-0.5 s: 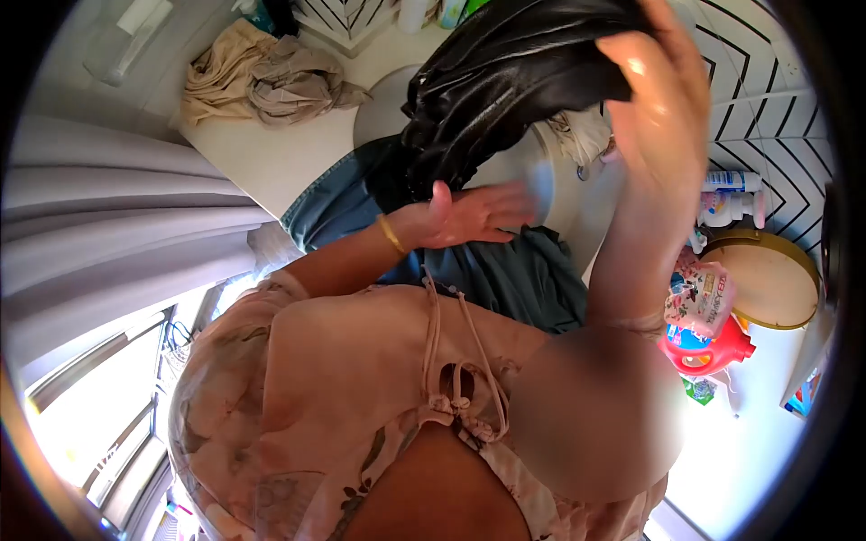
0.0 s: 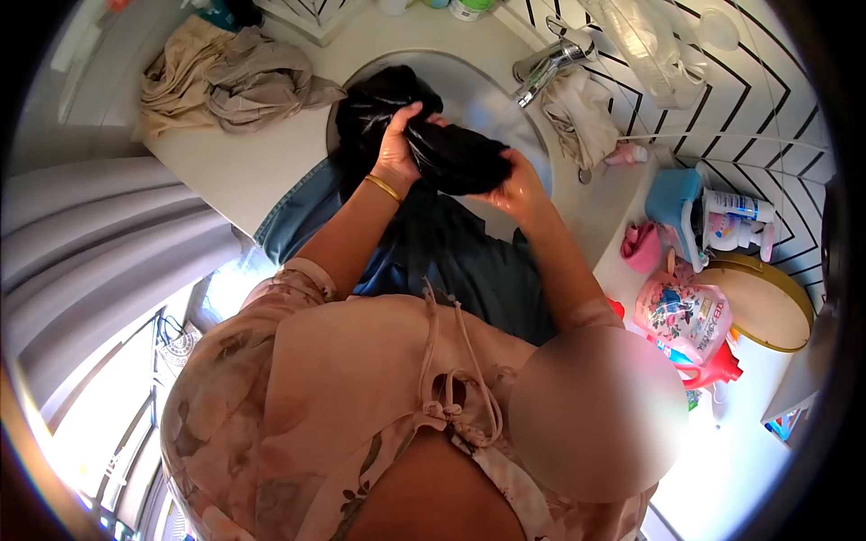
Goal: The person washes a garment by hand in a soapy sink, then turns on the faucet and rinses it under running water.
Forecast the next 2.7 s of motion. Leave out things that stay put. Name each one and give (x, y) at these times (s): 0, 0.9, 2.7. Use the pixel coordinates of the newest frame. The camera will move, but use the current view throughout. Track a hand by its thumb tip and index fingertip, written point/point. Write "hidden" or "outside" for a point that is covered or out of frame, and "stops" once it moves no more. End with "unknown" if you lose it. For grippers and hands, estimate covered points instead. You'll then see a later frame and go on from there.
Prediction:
left hand: (410, 101)/(438, 108) (442, 121)/(455, 118) (448, 133)/(460, 137)
right hand: (499, 152)/(474, 148) (453, 128)/(466, 121) (476, 117)/(481, 120)

